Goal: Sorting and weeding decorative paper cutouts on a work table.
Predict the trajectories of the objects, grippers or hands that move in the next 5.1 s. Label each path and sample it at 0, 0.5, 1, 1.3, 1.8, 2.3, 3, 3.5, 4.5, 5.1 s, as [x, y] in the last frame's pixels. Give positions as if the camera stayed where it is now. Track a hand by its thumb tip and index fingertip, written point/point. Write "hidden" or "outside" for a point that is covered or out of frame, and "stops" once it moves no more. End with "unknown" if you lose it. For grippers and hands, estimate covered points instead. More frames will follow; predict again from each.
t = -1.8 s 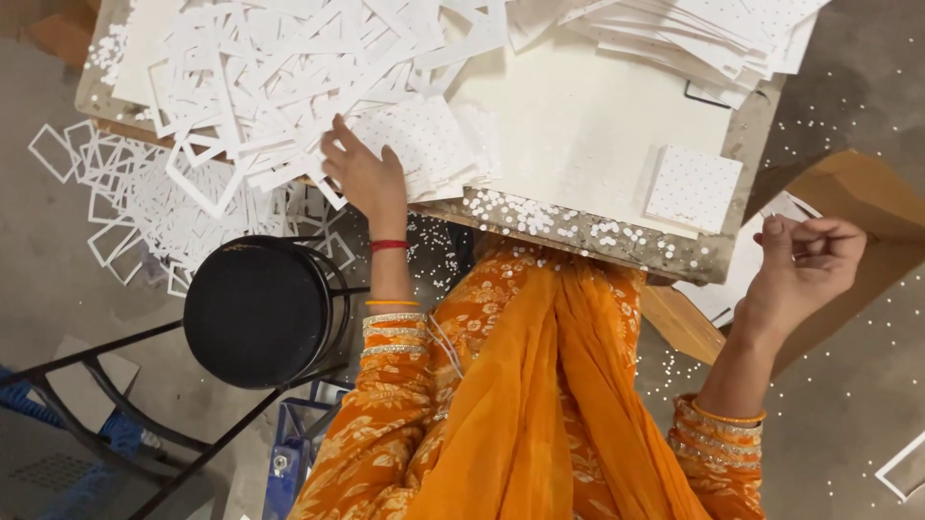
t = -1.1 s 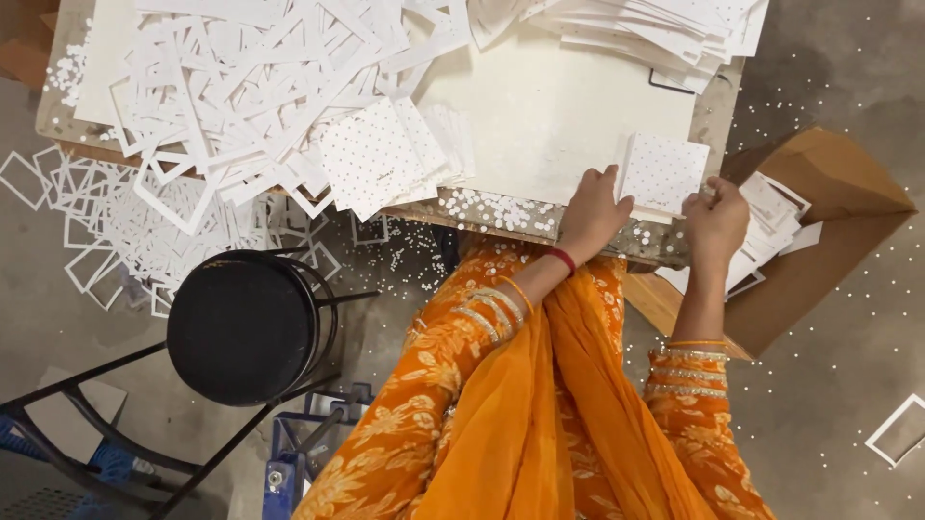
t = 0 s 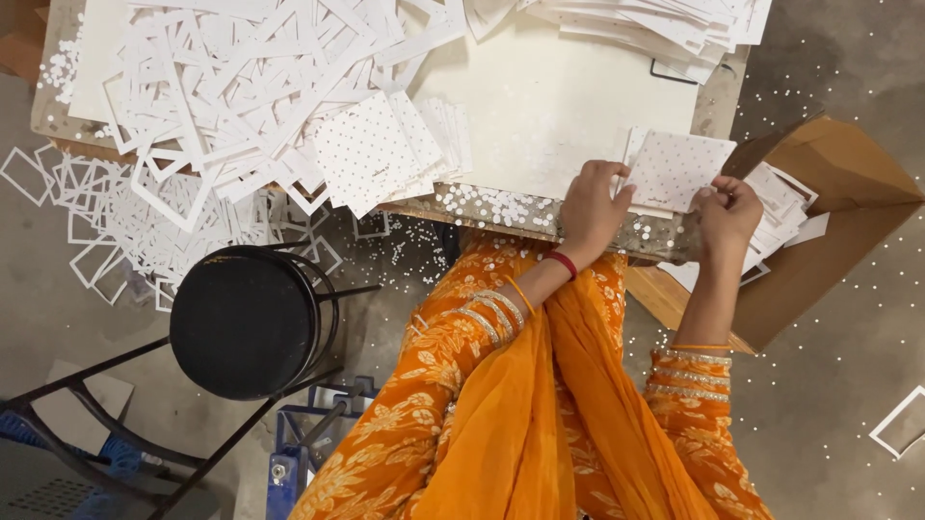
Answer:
white polka-dot card: [678, 172] [685, 179] [675, 171] [674, 169] [700, 189] [701, 214] [699, 236] [672, 228] [658, 234] [649, 230]
left hand: [630, 192]/[622, 170] [628, 176]/[630, 174] [625, 176]/[638, 148] [620, 174]/[631, 147] [644, 195]/[660, 168] [628, 197]/[648, 156] [630, 216]/[669, 171] [606, 204]/[629, 145] [609, 218]/[635, 165] [593, 218]/[619, 162]
right hand: [703, 190]/[710, 182] [697, 191]/[709, 171] [686, 186]/[686, 177] [686, 185]/[687, 184] [701, 219]/[701, 214] [703, 187]/[712, 171] [704, 194]/[708, 205] [675, 207]/[711, 210] [663, 204]/[701, 206] [695, 195]/[742, 216]

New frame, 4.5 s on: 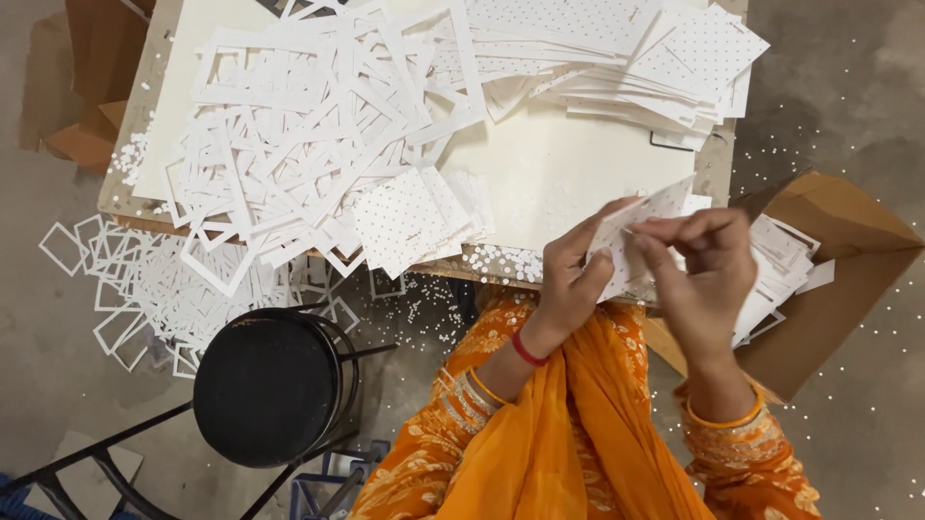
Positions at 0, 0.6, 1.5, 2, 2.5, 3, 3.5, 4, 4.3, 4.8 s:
white polka-dot card: [636, 238] [630, 240] [634, 241] [631, 244] [641, 232] [531, 207] [398, 214] [407, 216] [399, 219] [420, 208]
left hand: [604, 248]/[621, 202] [590, 250]/[607, 201] [593, 251]/[605, 207] [608, 203]/[629, 187] [607, 213]/[617, 194] [500, 219]/[486, 189] [371, 224]/[340, 207] [381, 225]/[354, 212] [390, 220]/[337, 222] [419, 216]/[367, 204]
right hand: [648, 232]/[680, 230] [674, 222]/[715, 237] [682, 221]/[720, 221] [671, 232]/[712, 243] [678, 224]/[719, 245] [694, 211]/[722, 221] [766, 258]/[784, 262] [737, 262]/[761, 260] [725, 263]/[749, 262] [729, 260]/[750, 259]

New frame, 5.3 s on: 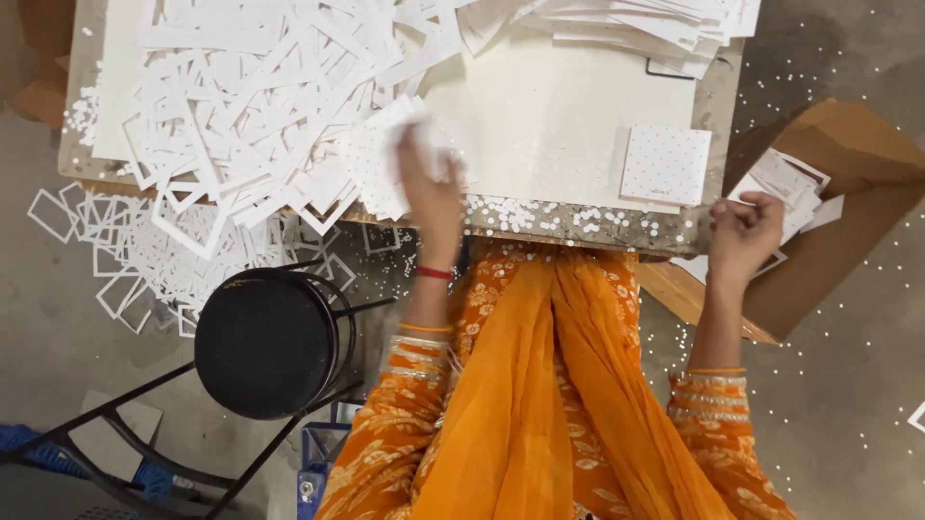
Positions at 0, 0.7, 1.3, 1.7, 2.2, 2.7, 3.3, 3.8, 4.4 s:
white polka-dot card: [665, 165] [663, 165] [680, 170] [672, 171] [685, 166] [679, 162] [681, 178] [653, 180] [646, 201]
left hand: [451, 150]/[420, 120] [636, 204]/[620, 167] [625, 197]/[625, 178] [637, 179]/[629, 157] [647, 175]/[643, 161] [662, 176]/[671, 123] [664, 210]/[693, 141] [617, 182]/[636, 170] [633, 159]/[648, 132]
right hand: [725, 208]/[743, 198] [698, 202]/[696, 190] [694, 202]/[695, 192] [692, 193]/[692, 184] [704, 189]/[707, 180] [715, 168]/[738, 165] [688, 161]/[701, 187] [705, 162]/[739, 172] [696, 173]/[740, 184]

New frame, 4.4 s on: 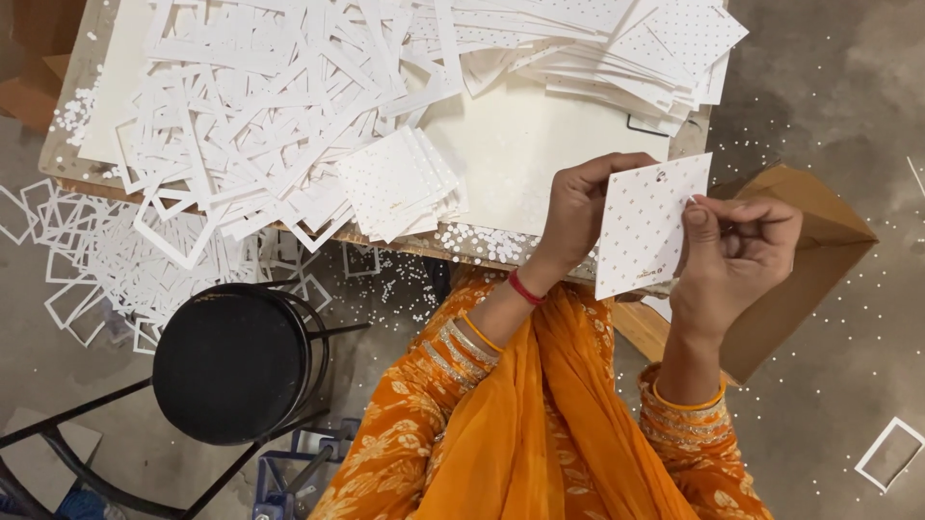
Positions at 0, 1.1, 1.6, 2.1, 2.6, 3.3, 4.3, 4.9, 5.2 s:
white polka-dot card: [649, 225] [655, 207] [391, 159] [390, 175] stops
white polka-dot card: [651, 188] [651, 188] [651, 188] [651, 188] [651, 188] [666, 202] [639, 121] [627, 173] [635, 177]
left hand: [639, 187]/[654, 164] [601, 211]/[614, 170] [379, 170]/[330, 135] [581, 215]/[584, 197] [612, 233]/[602, 206] [617, 209]/[614, 187] [591, 142]/[585, 124] [610, 145]/[623, 130] [635, 155]/[648, 133]
right hand: [697, 200]/[737, 210] [709, 188]/[752, 202] [716, 196]/[754, 201] [695, 231]/[690, 213] [668, 235]/[674, 219] [682, 227]/[695, 218] [691, 217]/[693, 200] [748, 175]/[735, 159] [676, 177]/[673, 183]

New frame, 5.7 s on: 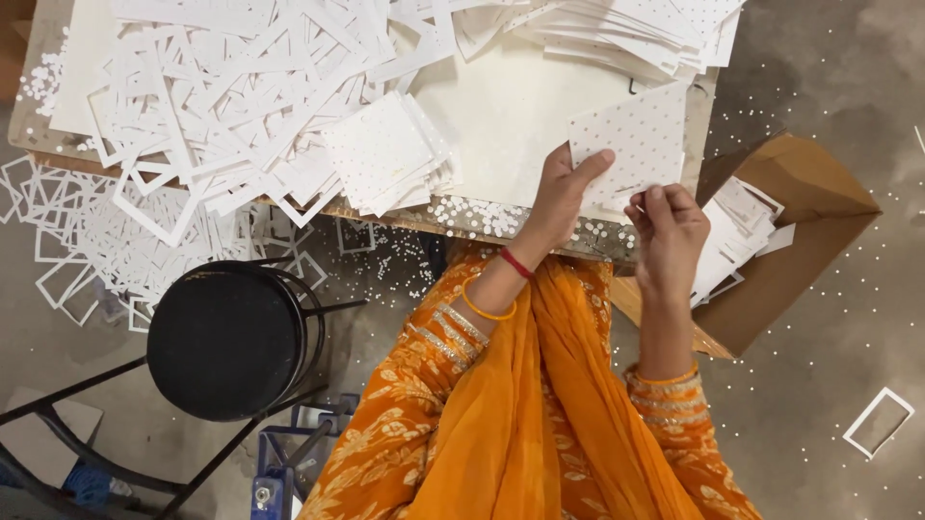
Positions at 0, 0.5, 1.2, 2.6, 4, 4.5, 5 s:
white polka-dot card: [629, 147] [635, 169] [643, 182] [532, 236] [435, 125] [506, 174] [472, 176]
left hand: [610, 156]/[619, 147] [611, 182]/[621, 140] [620, 199]/[635, 148] [465, 220]/[465, 214] [425, 173]/[406, 156] [496, 199]/[493, 174] [468, 196]/[471, 171]
right hand: [661, 185]/[652, 194] [673, 180]/[674, 176] [647, 163]/[655, 164] [553, 181]/[546, 181] [469, 143]/[465, 149] [531, 178]/[535, 180] [489, 165]/[493, 167]

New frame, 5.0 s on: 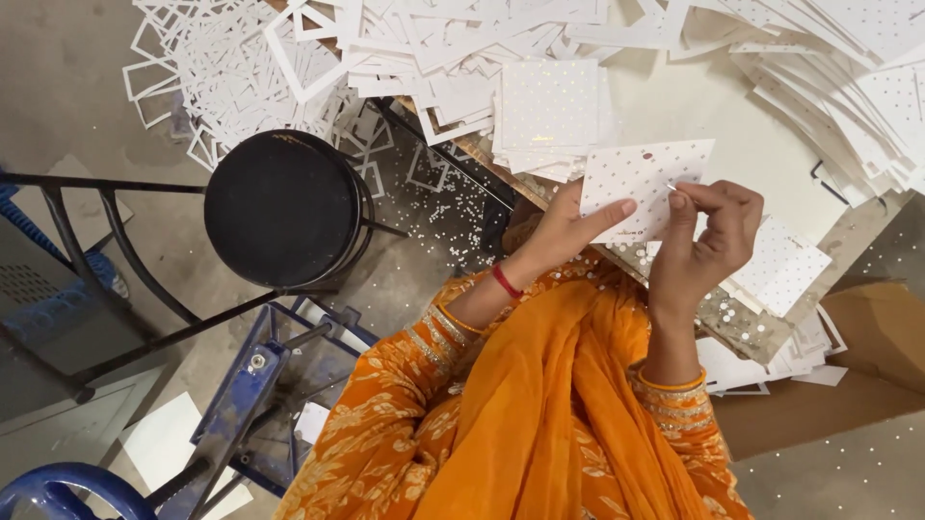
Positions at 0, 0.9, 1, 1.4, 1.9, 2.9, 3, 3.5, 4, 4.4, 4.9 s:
white polka-dot card: [643, 189] [652, 196] [651, 197] [664, 207] [656, 228] [658, 224] [658, 225] [660, 225] [654, 220] [662, 217] [669, 227]
left hand: [627, 206]/[637, 184] [634, 212]/[646, 192] [635, 209]/[646, 188] [643, 212]/[657, 190] [613, 190]/[671, 184] [635, 222]/[659, 203] [638, 222]/[663, 200] [639, 225]/[661, 213] [635, 218]/[657, 202] [637, 213]/[657, 188] [628, 231]/[650, 217]
right hand: [677, 189]/[681, 193] [693, 189]/[693, 188] [691, 188]/[692, 191] [727, 189]/[717, 197] [727, 204]/[716, 213] [705, 211]/[711, 210] [706, 211]/[712, 210] [706, 212]/[714, 210] [716, 201]/[709, 207] [679, 217]/[687, 221] [662, 218]/[669, 216]

